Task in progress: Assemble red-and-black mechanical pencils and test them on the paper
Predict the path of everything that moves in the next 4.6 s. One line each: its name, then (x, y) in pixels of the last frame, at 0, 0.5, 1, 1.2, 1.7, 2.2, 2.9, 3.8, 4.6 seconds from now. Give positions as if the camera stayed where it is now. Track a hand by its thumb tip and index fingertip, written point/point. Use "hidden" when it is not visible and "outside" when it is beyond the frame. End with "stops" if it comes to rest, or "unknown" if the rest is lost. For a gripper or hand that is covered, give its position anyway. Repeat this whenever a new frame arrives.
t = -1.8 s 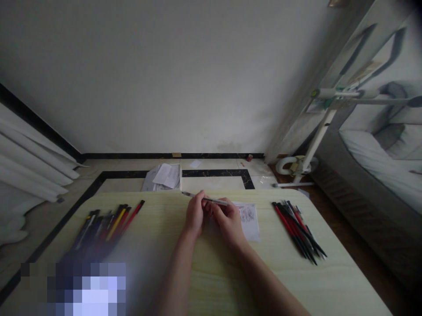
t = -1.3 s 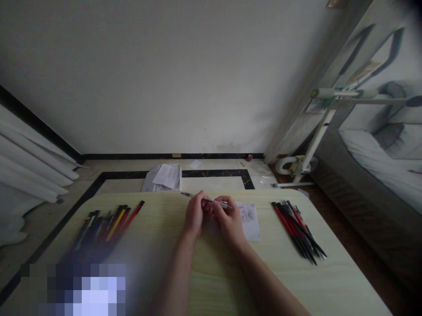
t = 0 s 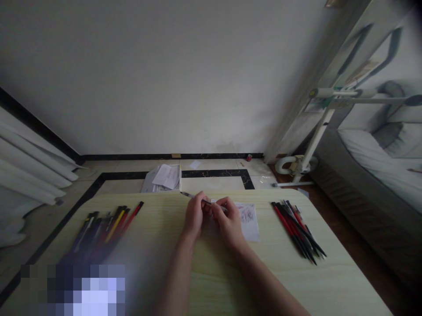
right hand: (215, 204)/(216, 210) (214, 205)/(215, 209) (213, 205)/(215, 208) (213, 205)/(215, 208) (213, 205)/(216, 204) (213, 205)/(216, 202) (213, 206)/(216, 202) (212, 206)/(215, 202) (213, 204)/(218, 200)

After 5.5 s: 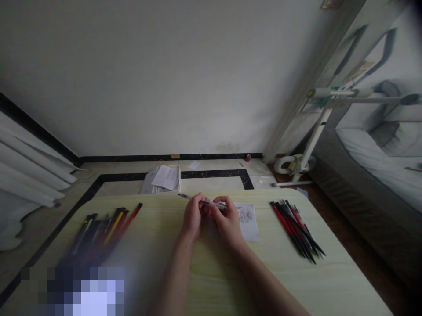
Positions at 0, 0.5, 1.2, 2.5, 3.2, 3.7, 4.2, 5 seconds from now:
clear pencil barrel section: (218, 205) (218, 206) (218, 207) (218, 205) (222, 198) (224, 195) (235, 191) (251, 220)
right hand: (211, 205)/(215, 204) (212, 206)/(213, 205) (211, 206)/(212, 205) (213, 206)/(216, 204) (213, 202)/(217, 196) (216, 198)/(218, 192) (233, 193)/(233, 189) (252, 224)/(251, 213)

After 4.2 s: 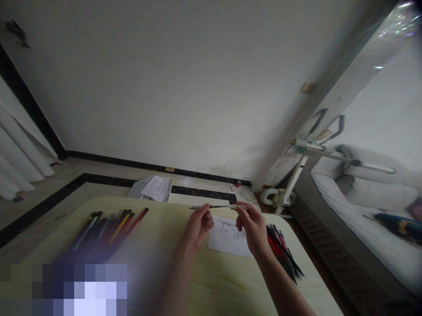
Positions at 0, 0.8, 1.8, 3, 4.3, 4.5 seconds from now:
slim pencil body with dark inner tube: (208, 207) (205, 205) (204, 206) (210, 209) (200, 202) (205, 204)
clear pencil barrel section: (240, 207) (247, 237) hidden (251, 246) stops
left hand: (208, 206)/(210, 209) (206, 203)/(205, 209) (204, 203)/(203, 211) (213, 208)/(216, 211) (200, 203)/(202, 201) (206, 204)/(207, 203)
right hand: (240, 208)/(238, 205) (248, 240)/(248, 231) (234, 265)/(226, 252) (225, 217)/(225, 217) (230, 219)/(226, 224) (229, 219)/(225, 222)

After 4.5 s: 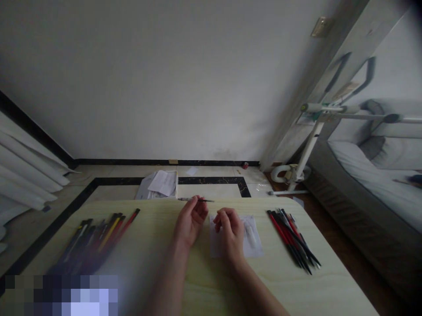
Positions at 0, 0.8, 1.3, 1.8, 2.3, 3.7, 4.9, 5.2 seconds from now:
left hand: (197, 199)/(198, 197) (205, 202)/(205, 200) (204, 202)/(204, 201) (203, 201)/(204, 202) (203, 200)/(204, 202) (201, 200)/(200, 202) (205, 201)/(206, 201) (205, 201)/(206, 202)
right hand: (224, 213)/(220, 217) (224, 212)/(223, 213) (221, 214)/(220, 213) (218, 215)/(218, 214) (216, 216)/(217, 214) (212, 219)/(210, 219) (216, 217)/(215, 216) (215, 217)/(214, 216)

